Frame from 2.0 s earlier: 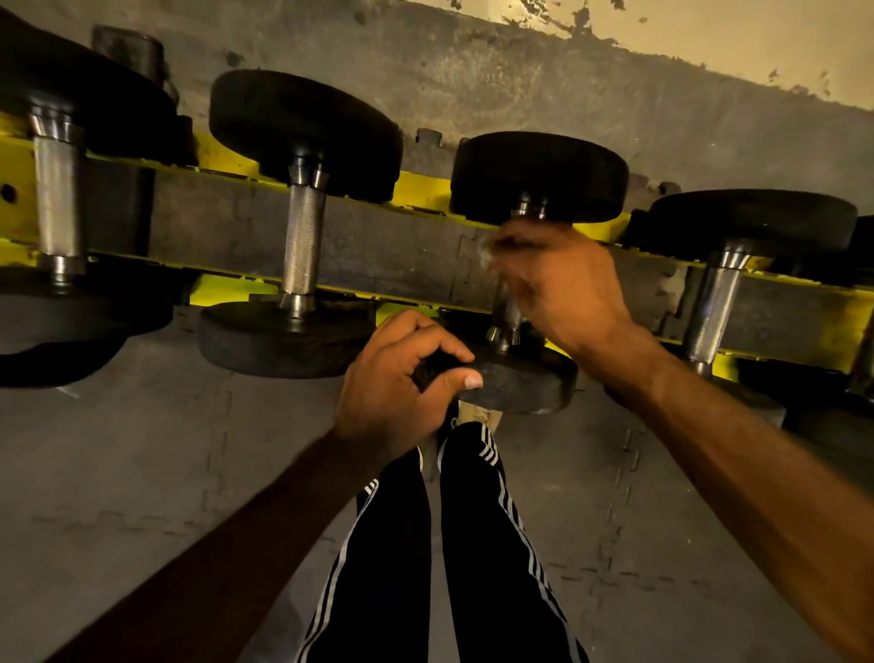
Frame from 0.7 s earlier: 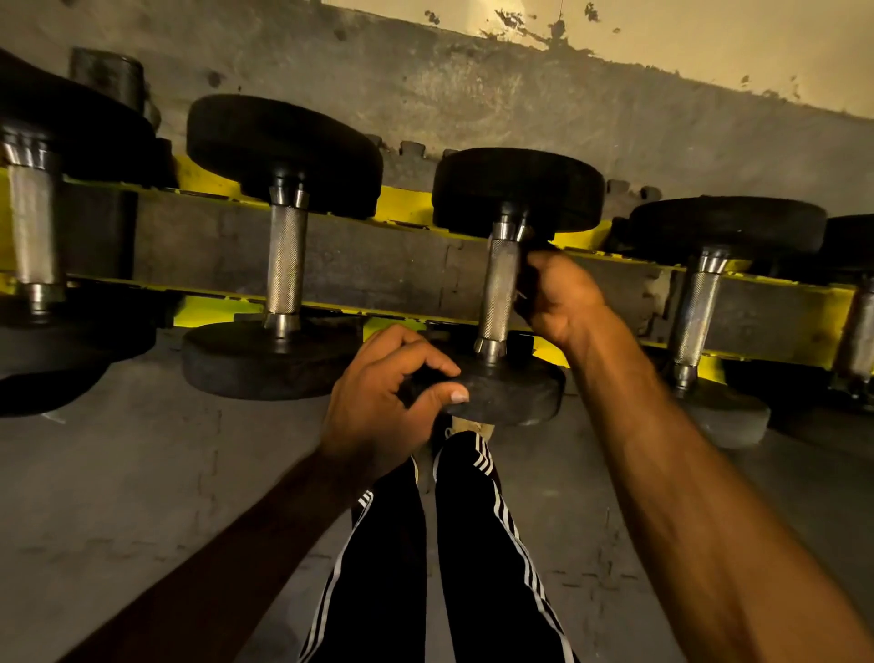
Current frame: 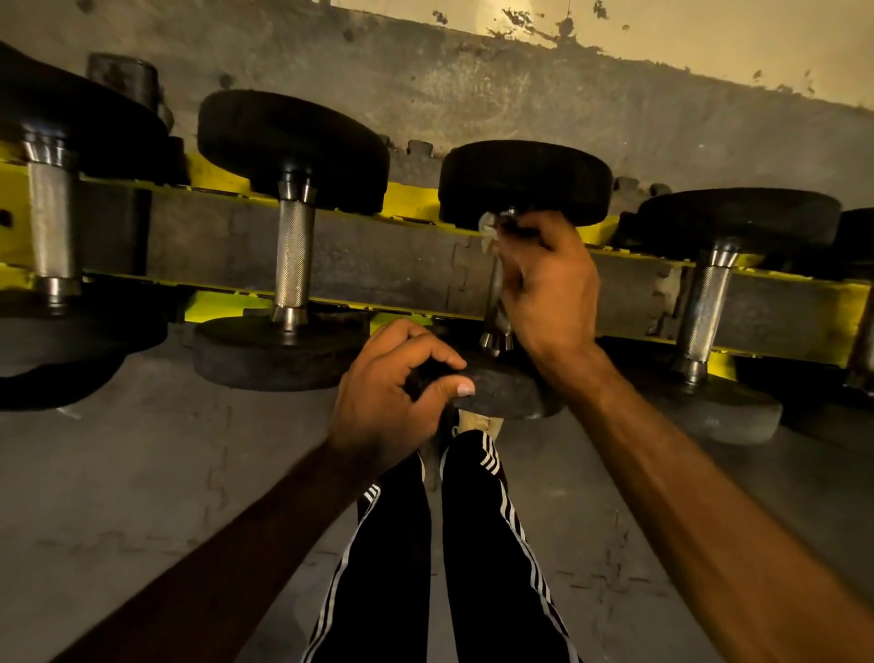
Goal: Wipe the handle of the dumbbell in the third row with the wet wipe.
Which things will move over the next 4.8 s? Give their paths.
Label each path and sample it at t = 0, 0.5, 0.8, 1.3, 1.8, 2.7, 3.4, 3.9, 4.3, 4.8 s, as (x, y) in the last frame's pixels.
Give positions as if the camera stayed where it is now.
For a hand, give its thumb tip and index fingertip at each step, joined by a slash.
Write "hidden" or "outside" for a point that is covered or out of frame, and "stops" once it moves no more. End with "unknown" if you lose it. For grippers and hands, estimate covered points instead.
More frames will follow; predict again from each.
crumpled white wet wipe: (488, 228) (501, 244) (509, 253) (523, 269) (526, 298) (496, 320) hidden hidden hidden (473, 284)
right hand: (505, 249)/(499, 226) (492, 306)/(486, 295) (491, 270)/(488, 271) (520, 279)/(525, 266) (529, 303)/(524, 289) (513, 329)/(507, 311) (501, 267)/(494, 261) (473, 300)/(473, 298) (472, 291)/(473, 294) (497, 294)/(491, 282)

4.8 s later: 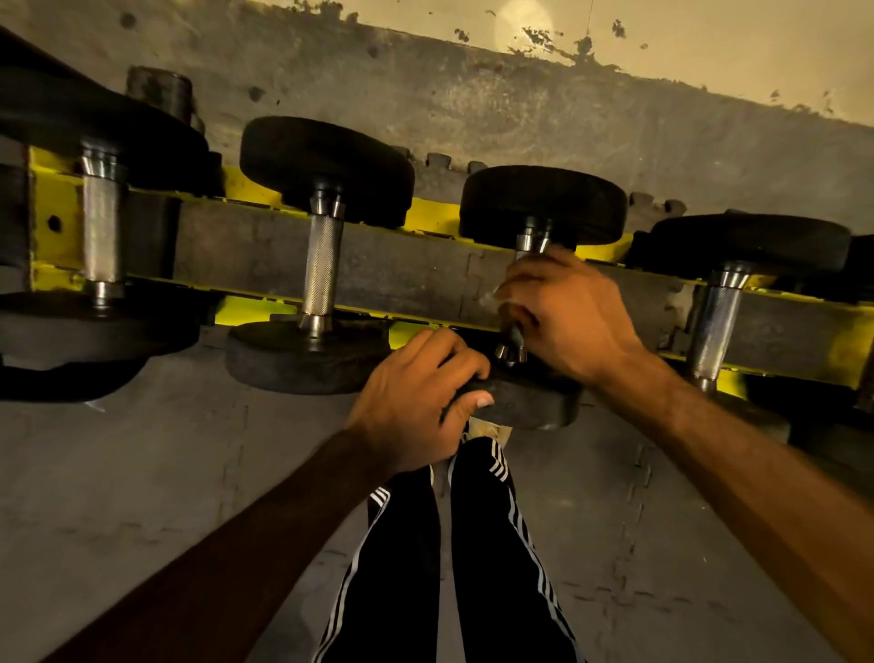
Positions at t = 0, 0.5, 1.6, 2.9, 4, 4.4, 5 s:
crumpled white wet wipe: (490, 298) (527, 322) hidden hidden (510, 346) (619, 369) (803, 406)
left hand: (485, 391)/(478, 374) (481, 394)/(477, 374) (482, 391)/(475, 372) (482, 390)/(479, 372) (484, 391)/(479, 374) (576, 363)/(584, 328) (770, 407)/(784, 390)
right hand: (512, 309)/(508, 297) (526, 331)/(530, 324) (522, 303)/(507, 287) (545, 272)/(537, 257) (537, 358)/(508, 333) (614, 377)/(645, 349) (802, 409)/(809, 398)

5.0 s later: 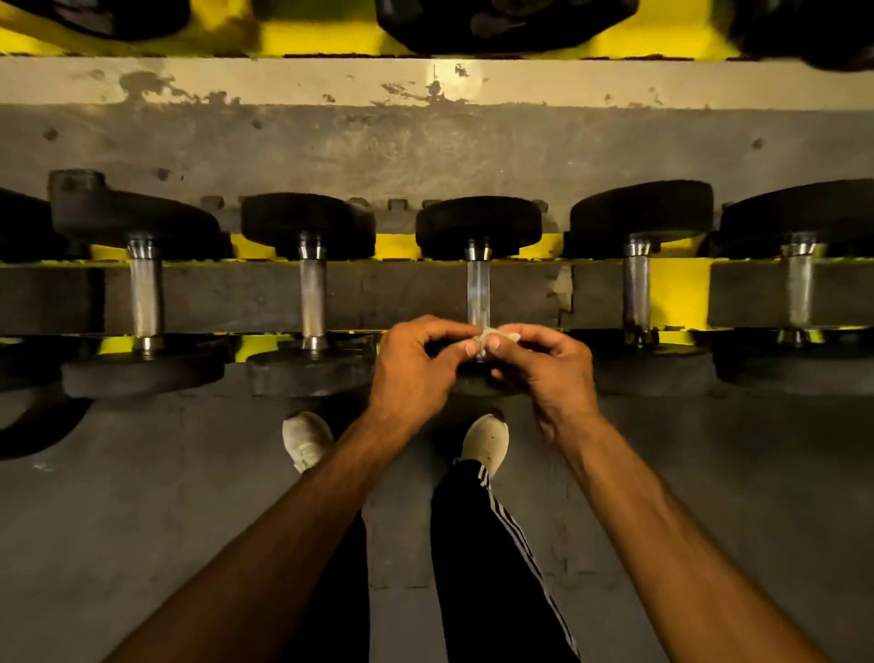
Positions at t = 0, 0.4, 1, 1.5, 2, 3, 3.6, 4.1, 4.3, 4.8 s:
crumpled white wet wipe: (493, 339) (506, 349) (482, 312) (469, 295) (492, 307) (501, 342) (498, 338) (496, 334) (482, 320) (483, 309)
left hand: (472, 344)/(479, 329) (497, 360)/(490, 338) (478, 371)/(479, 355) (475, 371)/(477, 357) (476, 370)/(478, 358) (475, 371)/(477, 356) (473, 371)/(468, 360) stops
right hand: (488, 341)/(496, 332) (509, 339)/(506, 327) (479, 319)/(481, 302) (467, 300)/(469, 290) (491, 313)/(491, 303) (504, 355)/(495, 339) (449, 332)/(456, 330) (501, 335)/(492, 330) (492, 324)/(488, 317) (485, 309)/(480, 301)

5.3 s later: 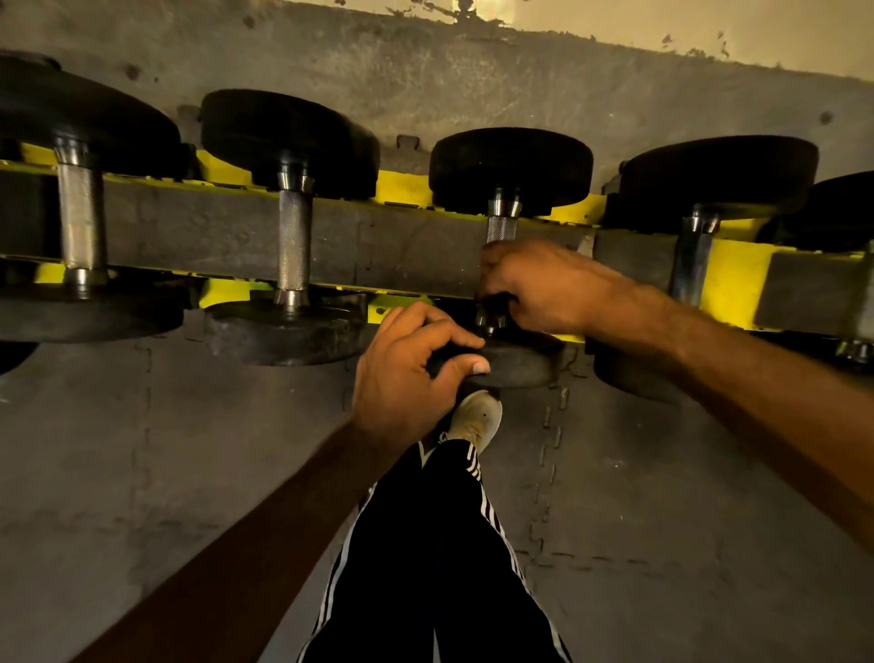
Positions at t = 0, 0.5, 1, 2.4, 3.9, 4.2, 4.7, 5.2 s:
left hand: (483, 356)/(477, 338) (484, 358)/(478, 340) (484, 355)/(479, 339) (484, 355)/(477, 339) (460, 368)/(468, 341) stops
right hand: (501, 301)/(487, 301) (476, 279)/(470, 268) (507, 300)/(502, 297) (509, 291)/(510, 281) (453, 286)/(459, 278) (498, 299)/(484, 301) (480, 309)/(470, 304) (517, 308)/(503, 304)

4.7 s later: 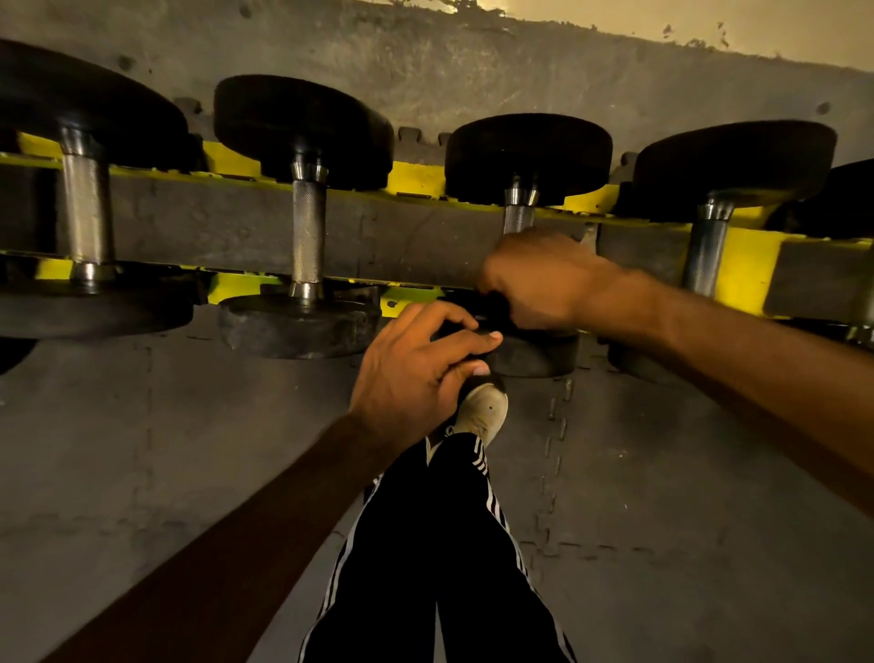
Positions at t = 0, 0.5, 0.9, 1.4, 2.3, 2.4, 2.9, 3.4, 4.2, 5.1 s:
crumpled white wet wipe: hidden hidden (530, 312) (532, 301) (520, 264) (520, 249) (527, 211) (500, 207) hidden hidden
right hand: (499, 300)/(488, 294) (532, 299)/(518, 295) (532, 306)/(515, 305) (540, 294)/(531, 285) (520, 288)/(518, 270) (527, 244)/(519, 237) (529, 217)/(516, 210) (516, 248)/(500, 225) (532, 220)/(529, 211) (504, 247)/(499, 234)

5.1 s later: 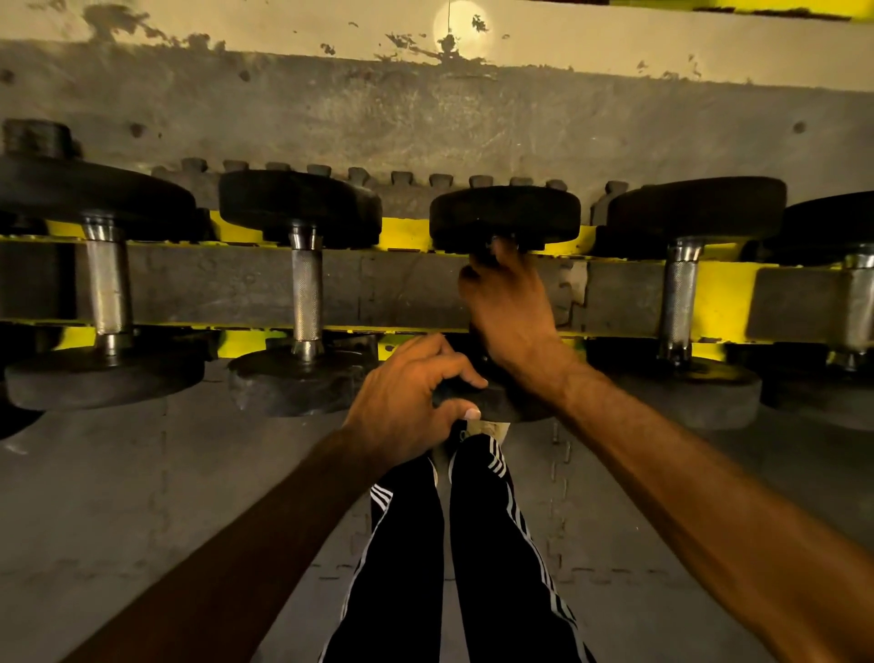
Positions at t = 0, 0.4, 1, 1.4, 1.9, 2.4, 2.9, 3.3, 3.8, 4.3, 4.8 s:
crumpled white wet wipe: hidden hidden (517, 304) (520, 287) (484, 246) (502, 266) (519, 284) (517, 334) (510, 327) (502, 320) (516, 349)
right hand: (488, 297)/(483, 284) (510, 303)/(502, 285) (519, 308)/(513, 292) (523, 296)/(515, 279) (501, 282)/(486, 269) (471, 297)/(470, 298) (519, 282)/(513, 267) (516, 332)/(512, 321) (497, 282)/(488, 276) (509, 334)/(501, 324) (518, 339)/(513, 332)

